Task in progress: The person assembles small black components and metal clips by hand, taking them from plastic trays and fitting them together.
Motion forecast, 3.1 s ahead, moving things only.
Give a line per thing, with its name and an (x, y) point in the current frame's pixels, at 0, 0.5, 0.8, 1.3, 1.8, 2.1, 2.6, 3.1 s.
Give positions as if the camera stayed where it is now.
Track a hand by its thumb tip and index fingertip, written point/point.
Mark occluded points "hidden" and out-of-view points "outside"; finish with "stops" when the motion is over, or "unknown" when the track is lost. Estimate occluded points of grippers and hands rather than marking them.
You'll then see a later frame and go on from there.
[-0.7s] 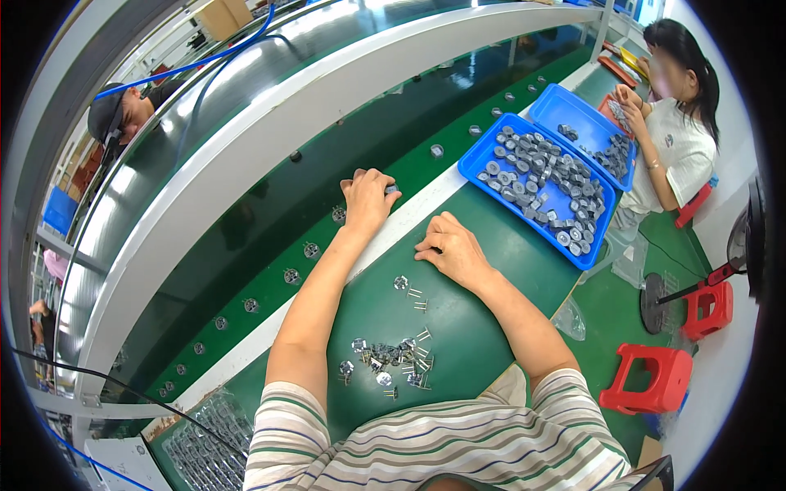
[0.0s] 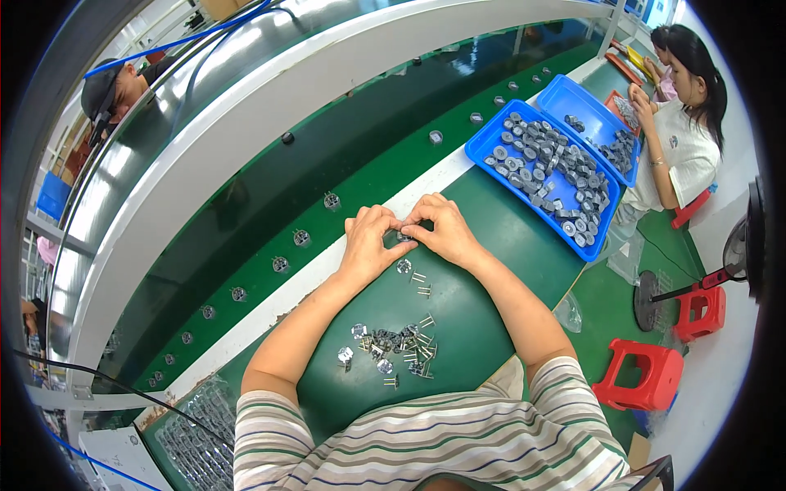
small round gray plastic housing: (397, 233) (401, 232) (382, 217) (360, 211) (339, 205) stops
left hand: (412, 248)/(402, 228) (414, 246)/(402, 228) (388, 226)/(379, 211) (389, 206)/(384, 175) (510, 200)/(504, 138) (506, 204)/(504, 131) (511, 198)/(518, 138) (524, 171)/(529, 148)
right hand: (409, 230)/(413, 226) (411, 229)/(416, 225) (412, 220)/(414, 210) (517, 146)/(527, 134) (516, 157)/(516, 141) (541, 227)/(529, 149) (533, 202)/(524, 150) (523, 181)/(519, 143)

